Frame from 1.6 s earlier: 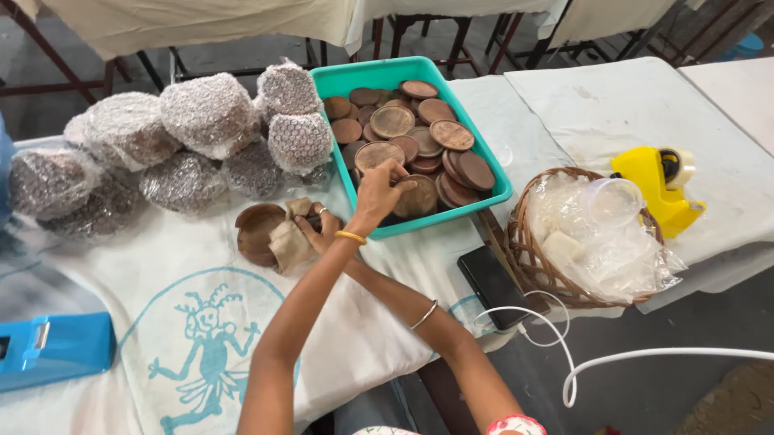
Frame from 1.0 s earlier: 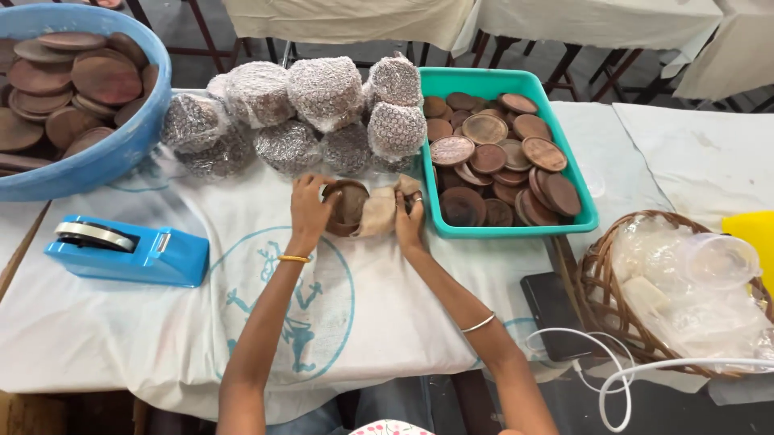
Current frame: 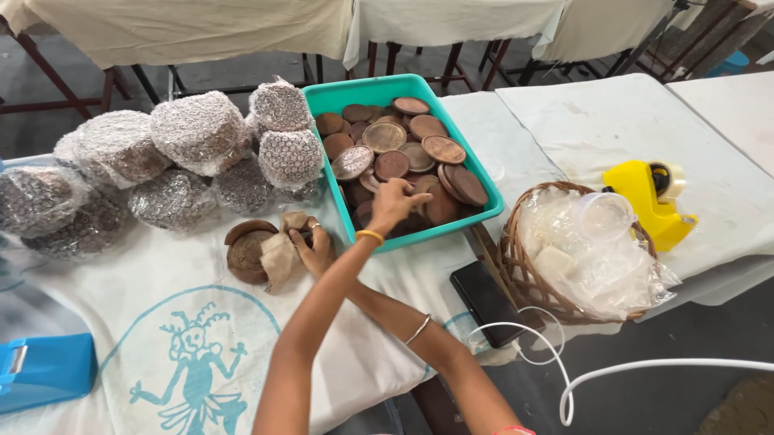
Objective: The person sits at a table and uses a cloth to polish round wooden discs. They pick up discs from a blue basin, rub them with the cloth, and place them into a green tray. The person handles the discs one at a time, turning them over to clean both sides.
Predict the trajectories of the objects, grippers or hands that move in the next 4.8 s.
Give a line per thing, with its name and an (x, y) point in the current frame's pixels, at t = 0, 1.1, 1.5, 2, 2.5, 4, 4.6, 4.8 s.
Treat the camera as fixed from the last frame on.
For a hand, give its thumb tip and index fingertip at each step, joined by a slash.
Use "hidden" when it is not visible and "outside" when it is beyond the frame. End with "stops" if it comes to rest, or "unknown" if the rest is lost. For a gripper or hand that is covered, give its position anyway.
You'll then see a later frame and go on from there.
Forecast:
beige polishing cloth: (281, 253) (283, 245) (286, 250) (286, 251) (288, 236) (291, 249) (287, 249) (284, 243)
dark reddish wooden disc: (468, 185) (468, 185) (468, 185) (468, 185) (468, 185) (470, 185) (246, 233) (232, 252)
left hand: (430, 196)/(411, 202) (372, 219)/(365, 207) (460, 211)/(438, 185) (485, 206)/(462, 172) (403, 187)/(407, 157) (468, 198)/(474, 188) (234, 211)/(226, 202) (227, 249)/(213, 233)

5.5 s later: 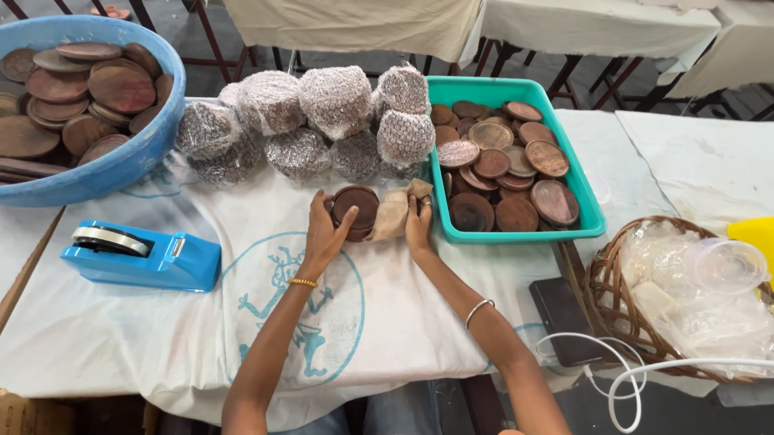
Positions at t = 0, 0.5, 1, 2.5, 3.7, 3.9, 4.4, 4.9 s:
round wooden coaster holder: (356, 214) (349, 209) (349, 209) (349, 209) (365, 194) (364, 202) (360, 196) (355, 205)
beige polishing cloth: (394, 210) (383, 226) (384, 228) (382, 227) (334, 224) (361, 219) (345, 210) (351, 207)
dark wooden disc: hidden hidden hidden (256, 207) (229, 223) stops
dark reddish wooden disc: (356, 207) (349, 205) (347, 199) (251, 197) (226, 212) stops
left hand: (356, 210)/(327, 191) (340, 213)/(324, 210) (335, 211)/(325, 207) (241, 191)/(228, 183) (346, 211)/(352, 201) (353, 220)/(362, 212) (346, 208)/(352, 198) (348, 216)/(358, 208)
right hand: (412, 196)/(410, 189) (400, 196)/(396, 198) (400, 195)/(395, 197) (387, 197)/(390, 197) (330, 233)/(328, 210) (351, 214)/(353, 194) (343, 228)/(354, 190) (353, 212)/(352, 188)

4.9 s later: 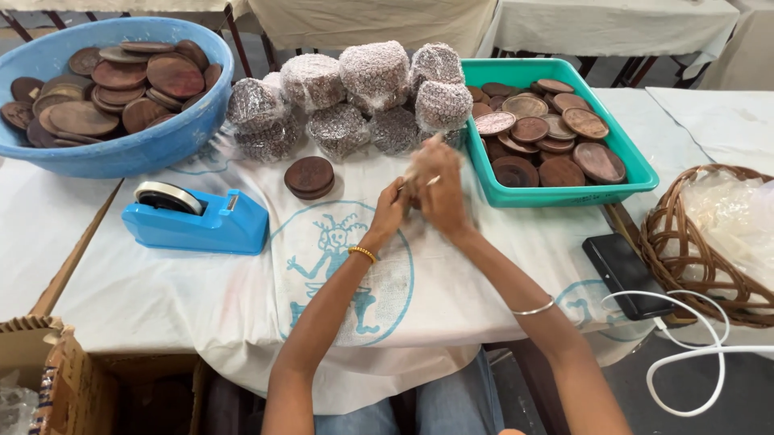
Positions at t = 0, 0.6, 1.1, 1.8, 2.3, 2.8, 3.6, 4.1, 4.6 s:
round wooden coaster holder: (416, 179) (418, 180) (422, 182) (422, 187) (426, 195) (405, 185) (403, 185) (406, 188) (409, 188)
beige polishing cloth: (423, 167) (428, 166) (445, 175) (445, 171) (441, 170) (402, 177) (410, 169) (409, 175) (412, 176)
left hand: (409, 190)/(418, 183) (407, 190)/(411, 195) (423, 192)/(417, 190) (424, 203)/(420, 193) (425, 220)/(427, 196) (403, 198)/(406, 173) (400, 182)/(410, 174) (402, 184)/(410, 176) (404, 183)/(414, 178)
right hand: (426, 170)/(423, 149) (430, 171)/(426, 152) (454, 162)/(443, 181) (458, 162)/(434, 172) (452, 162)/(436, 160) (407, 192)/(397, 172) (416, 184)/(414, 149) (413, 182)/(399, 162) (416, 185)/(408, 156)

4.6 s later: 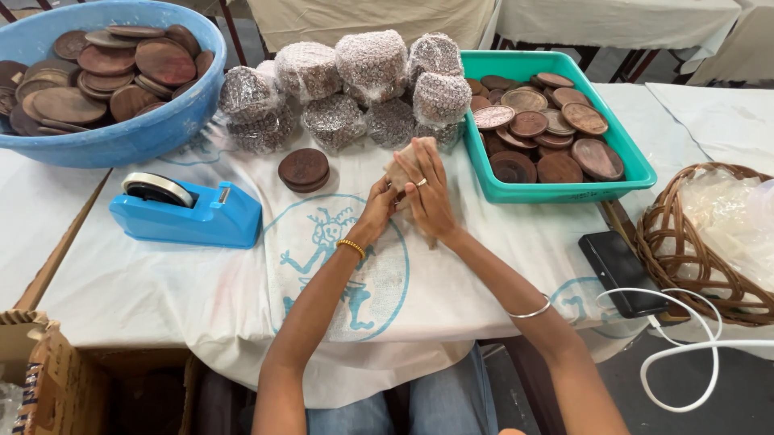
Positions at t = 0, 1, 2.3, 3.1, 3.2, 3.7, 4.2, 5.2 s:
round wooden coaster holder: (404, 182) (405, 176) (429, 190) (404, 166) (407, 172) (426, 186) (424, 173) (397, 185)
beige polishing cloth: (408, 170) (417, 184) (447, 192) (412, 177) (412, 165) (435, 187) (452, 179) (399, 176)
left hand: (400, 177)/(410, 172) (396, 176)/(408, 176) (419, 199)/(431, 191) (393, 170)/(407, 167) (396, 178)/(406, 174) (413, 182)/(426, 187) (392, 170)/(411, 170) (373, 166)/(403, 165)
right hand: (411, 180)/(404, 150) (426, 169)/(431, 144) (446, 150)/(426, 161) (414, 177)/(421, 145) (406, 180)/(407, 151) (446, 154)/(425, 150) (466, 159)/(457, 168) (419, 179)/(420, 159)

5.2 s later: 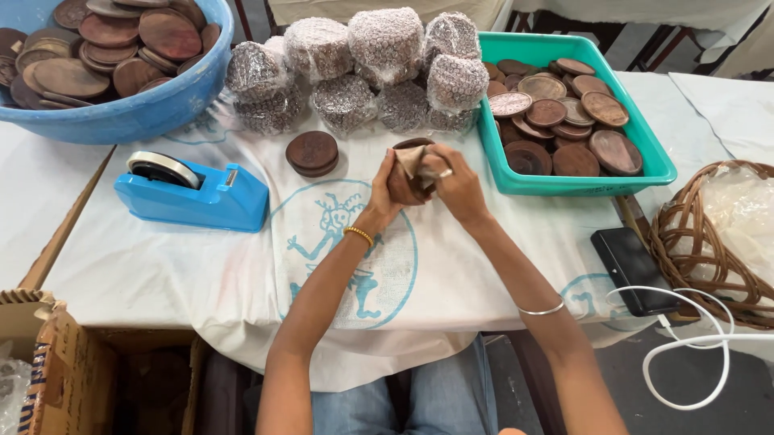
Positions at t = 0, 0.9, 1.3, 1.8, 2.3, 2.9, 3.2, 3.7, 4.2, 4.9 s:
beige polishing cloth: (414, 163) (416, 187) (418, 170) (411, 173) (414, 181) (416, 163) (409, 179) (416, 177) (419, 168) (414, 165)
left hand: (387, 152)/(417, 152) (391, 155)/(406, 139) (405, 159)/(421, 143) (399, 159)/(420, 148) (395, 158)/(402, 134) (400, 159)/(413, 140) (394, 156)/(412, 142) (398, 158)/(408, 137) (404, 159)/(420, 143) (399, 160)/(410, 139)
right hand: (434, 167)/(436, 146) (424, 195)/(420, 186) (430, 173)/(428, 165) (419, 183)/(416, 180) (420, 194)/(417, 185) (431, 177)/(429, 170) (415, 196)/(409, 184) (423, 189)/(423, 183) (433, 177)/(430, 171) (426, 182)/(425, 174)

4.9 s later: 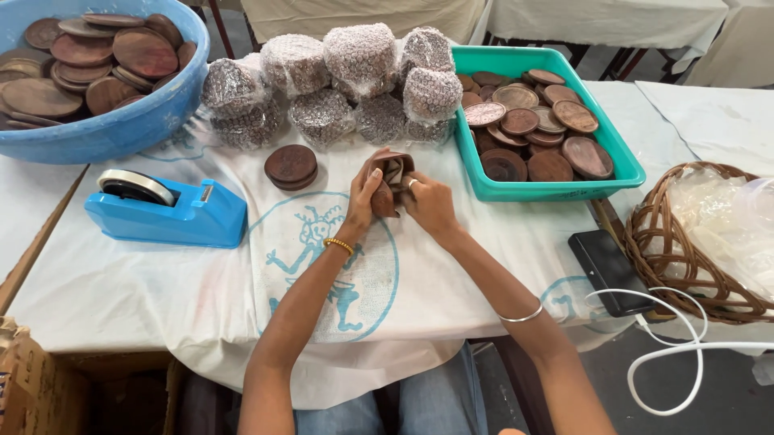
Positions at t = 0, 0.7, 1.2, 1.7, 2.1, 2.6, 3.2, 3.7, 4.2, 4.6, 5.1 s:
round wooden coaster holder: (391, 184) (387, 180) (392, 184) (396, 191) (386, 177) (381, 168) (376, 139) (375, 138) (378, 156) (382, 158) (377, 149)
beige polishing cloth: (394, 174) (393, 189) (397, 173) (391, 184) (396, 185) (395, 189) (386, 157) (366, 148) (379, 136) (382, 153) (382, 169)
left hand: (379, 170)/(389, 149) (373, 169)/(381, 147) (381, 171)/(390, 151) (382, 175)/(397, 157) (385, 172)/(382, 144) (380, 162)/(376, 134) (374, 133)/(369, 107) (358, 128)/(373, 112) (369, 148)/(372, 136) (366, 147)/(375, 149) (365, 142)/(376, 128)
right hand: (407, 191)/(405, 182) (400, 203)/(399, 197) (407, 184)/(406, 177) (401, 194)/(398, 189) (401, 198)/(403, 192) (392, 201)/(391, 197) (392, 172)/(386, 163) (377, 166)/(373, 161) (388, 151)/(384, 140) (380, 170)/(378, 166) (383, 171)/(378, 160)

